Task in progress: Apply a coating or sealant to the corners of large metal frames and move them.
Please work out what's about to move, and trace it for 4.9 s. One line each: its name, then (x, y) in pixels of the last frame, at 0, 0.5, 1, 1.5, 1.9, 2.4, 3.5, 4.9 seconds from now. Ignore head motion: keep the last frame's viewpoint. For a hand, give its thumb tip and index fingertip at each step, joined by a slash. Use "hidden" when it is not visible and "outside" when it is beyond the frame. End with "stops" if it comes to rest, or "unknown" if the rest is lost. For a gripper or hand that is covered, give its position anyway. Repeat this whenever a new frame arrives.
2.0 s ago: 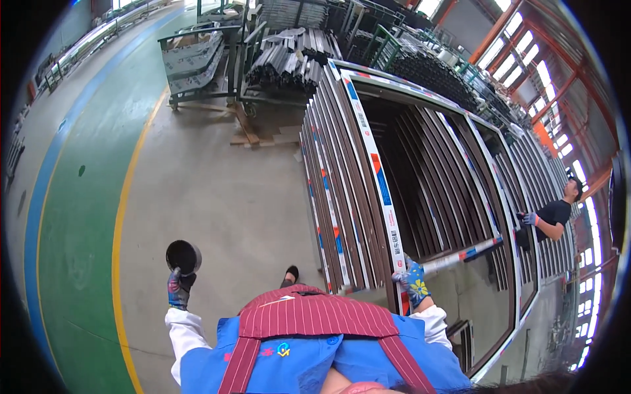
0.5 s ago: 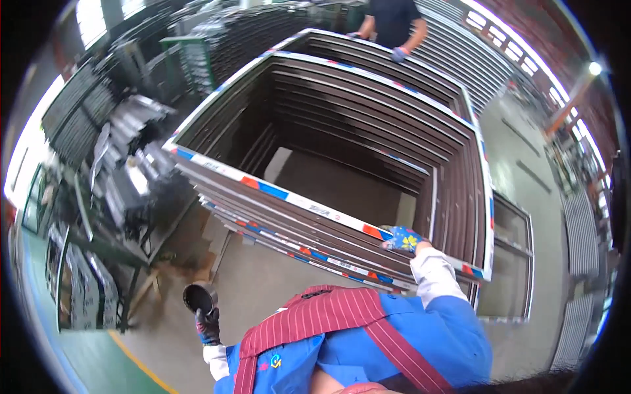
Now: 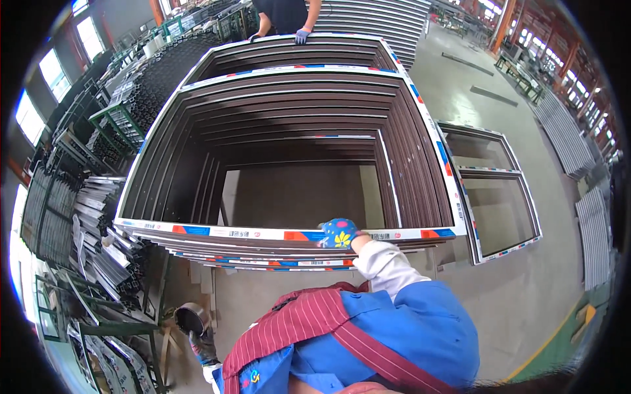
small metal pot of dark sealant: (191, 318) (246, 328) (314, 299) (439, 282) (500, 266) (527, 244) (535, 243) (520, 346)
large taped metal window frame: (291, 133) (326, 127) (357, 128) stops
large taped metal window frame: (490, 189) (490, 189) (490, 189) (490, 189) (490, 189) (490, 189) (488, 206) (497, 156)
left hand: (190, 331)/(194, 319) (248, 318)/(261, 307) (309, 311)/(310, 301) (432, 287)/(432, 282) (499, 267)/(497, 268) (528, 245)/(524, 246) (541, 239)/(530, 244) (526, 349)/(518, 349)
right hand: (321, 245)/(322, 232) (346, 249)/(338, 229) (429, 305)/(429, 293) (438, 374)/(435, 377) (478, 367)/(476, 367) (525, 315)/(527, 310) (507, 257)/(504, 254) (554, 237)/(549, 231)

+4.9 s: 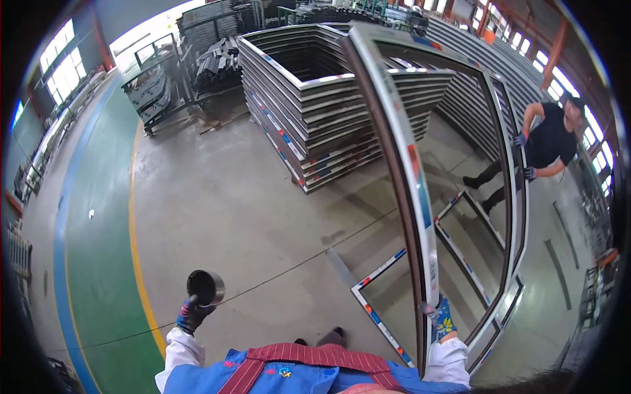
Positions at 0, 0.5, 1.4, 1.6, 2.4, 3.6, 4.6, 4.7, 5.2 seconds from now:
small metal pot of dark sealant: (205, 288) (172, 239) (187, 121) (190, 116) (189, 91) (208, 76) (230, 89) (241, 90) (255, 98)
large taped metal window frame: (458, 187) (416, 104) (336, 45) (326, 39) (307, 44) (310, 46) (322, 45) stops
left hand: (196, 298)/(203, 291) (164, 247)/(171, 243) (182, 123)/(186, 125) (183, 117)/(187, 120) (184, 91)/(188, 94) (207, 75)/(212, 77) (226, 91)/(232, 93) (233, 93)/(239, 94) (248, 100)/(258, 100)
right hand: (418, 303)/(424, 292) (345, 179)/(353, 175) (264, 52)/(273, 56) (258, 44)/(266, 48) (256, 48)/(261, 46) (255, 53)/(261, 52) (237, 54)/(242, 51) (239, 50)/(243, 47) (205, 59)/(209, 62)

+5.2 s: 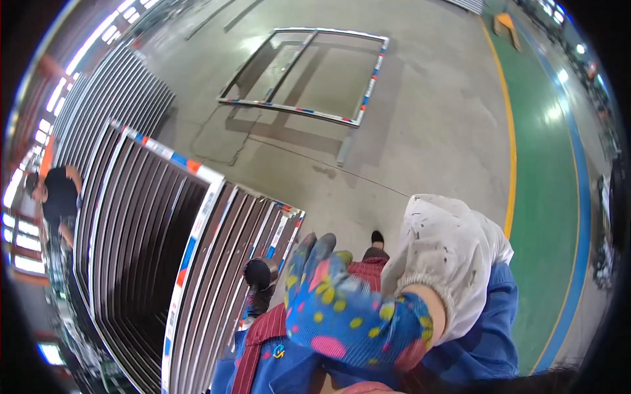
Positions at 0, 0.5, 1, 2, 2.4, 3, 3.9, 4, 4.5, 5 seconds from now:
small metal pot of dark sealant: (260, 273) (333, 169) (344, 122) (348, 58) (352, 54) (367, 73) (383, 67) (393, 68) (431, 119) (462, 180)
large taped metal window frame: (311, 74) (311, 74) (311, 74) (311, 74) (311, 74) (325, 84) (310, 62) (307, 57) (276, 44) (233, 62)
left hand: (270, 281)/(261, 267) (351, 187)/(339, 169) (338, 130)/(341, 131) (350, 52)/(344, 63) (352, 46)/(349, 60) (366, 65)/(363, 81) (389, 61)/(382, 71) (401, 62)/(393, 72) (441, 113)/(433, 124) (473, 171)/(464, 181)
right hand: (307, 280)/(315, 246) (478, 90)/(462, 82) (448, 55)/(435, 54) (402, 70)/(397, 69) (385, 85)/(381, 84) (384, 96)/(381, 97) (382, 72)/(376, 72) (383, 66)/(376, 66) (353, 32)/(346, 30) (329, 46)/(322, 43)

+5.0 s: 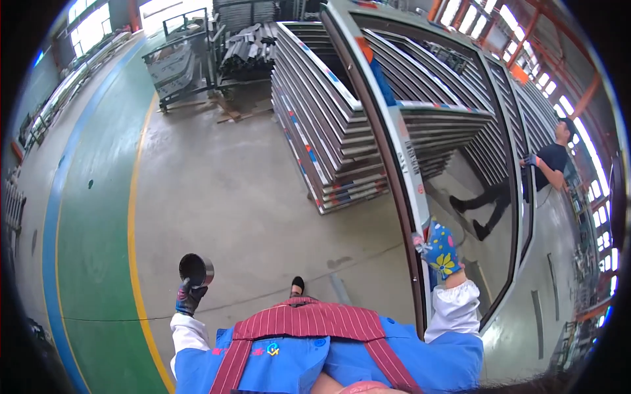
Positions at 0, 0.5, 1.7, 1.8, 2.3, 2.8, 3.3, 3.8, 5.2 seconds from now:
small metal pot of dark sealant: (196, 270) (186, 207) (214, 85) (218, 75) (248, 38) (300, 16) (322, 29) (325, 33) (339, 34)
large taped metal window frame: (463, 167) (405, 94) (328, 28) (326, 29) (328, 23) (343, 31) (342, 33) (354, 30) (354, 30)
left hand: (188, 282)/(194, 275) (178, 214)/(184, 212) (209, 86)/(212, 88) (214, 77)/(216, 79) (238, 37)/(242, 38) (294, 10)/(301, 15) (320, 21)/(325, 29) (323, 28)/(326, 34) (321, 37)/(331, 28)
right hand: (415, 238)/(427, 235) (354, 125)/(363, 118) (296, 36)/(303, 34) (295, 37)/(302, 34) (293, 36)/(303, 39) (298, 42)/(307, 51) (295, 41)/(305, 49) (340, 24)/(344, 27) (340, 31)/(343, 36)

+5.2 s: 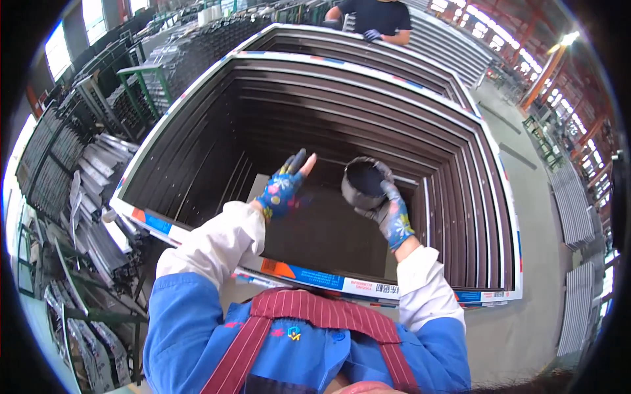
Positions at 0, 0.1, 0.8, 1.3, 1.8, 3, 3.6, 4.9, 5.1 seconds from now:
small metal pot of dark sealant: (367, 183) (372, 181) (372, 181) (382, 182) (380, 179) stops
left hand: (308, 205)/(315, 167) (309, 194)/(314, 152) (300, 191)/(307, 167) (300, 225)/(302, 223) (300, 223)/(305, 225) (298, 209)/(287, 213) (296, 205)/(288, 205) (290, 237)/(291, 235) (287, 240)/(290, 240)
right hand: (384, 185)/(374, 179) (390, 180)/(380, 176) (386, 179)/(377, 173) (393, 180)/(383, 175) (396, 176)/(387, 172) (396, 174)/(388, 171) (397, 174)/(390, 171) (395, 180)/(388, 176) (395, 180)/(389, 176)

